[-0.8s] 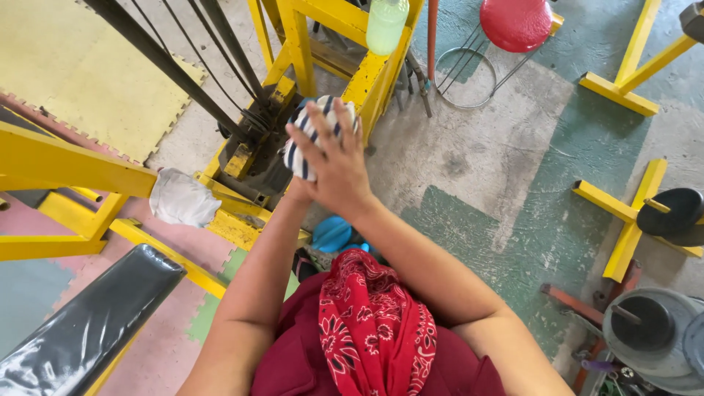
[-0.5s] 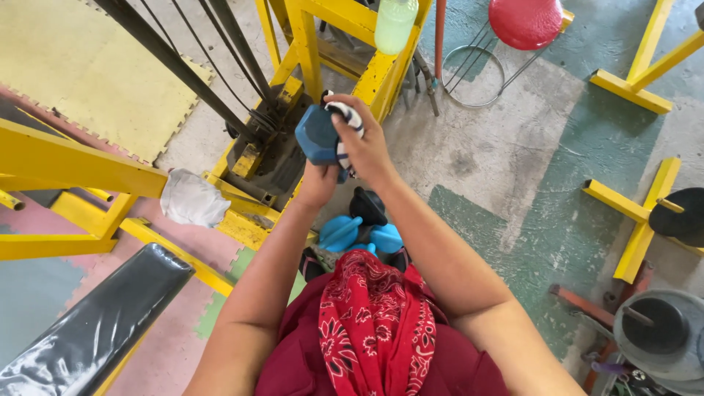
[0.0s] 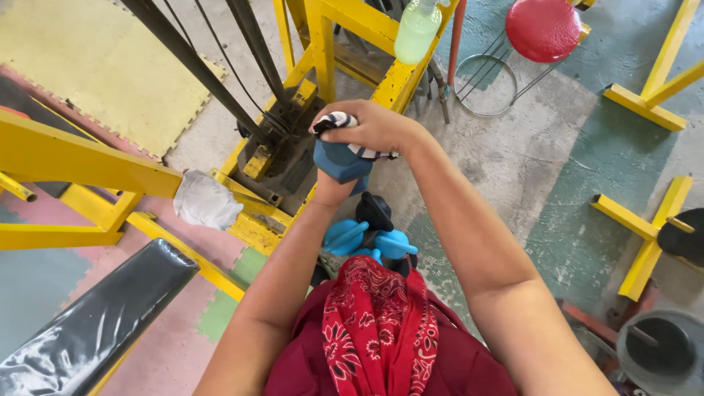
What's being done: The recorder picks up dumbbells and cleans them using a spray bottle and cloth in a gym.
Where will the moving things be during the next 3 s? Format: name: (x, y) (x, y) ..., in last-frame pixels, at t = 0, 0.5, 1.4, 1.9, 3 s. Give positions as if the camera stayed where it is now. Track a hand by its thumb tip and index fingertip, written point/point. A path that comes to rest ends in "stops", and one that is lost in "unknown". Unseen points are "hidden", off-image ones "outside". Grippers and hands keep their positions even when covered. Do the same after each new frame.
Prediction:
blue hexagonal dumbbell: (342, 156) (353, 166) (331, 158) hidden (344, 176)
navy and white striped cloth: (343, 128) (343, 133) (359, 123) (325, 162) (384, 81)
left hand: (368, 158)/(365, 136) (371, 171)/(366, 143) (358, 159)/(350, 143) (327, 160)/(335, 134) (364, 184)/(361, 166)
right hand: (326, 139)/(317, 128) (321, 148)/(329, 137) (344, 114)/(342, 128) (278, 176)/(280, 136) (358, 97)/(378, 56)

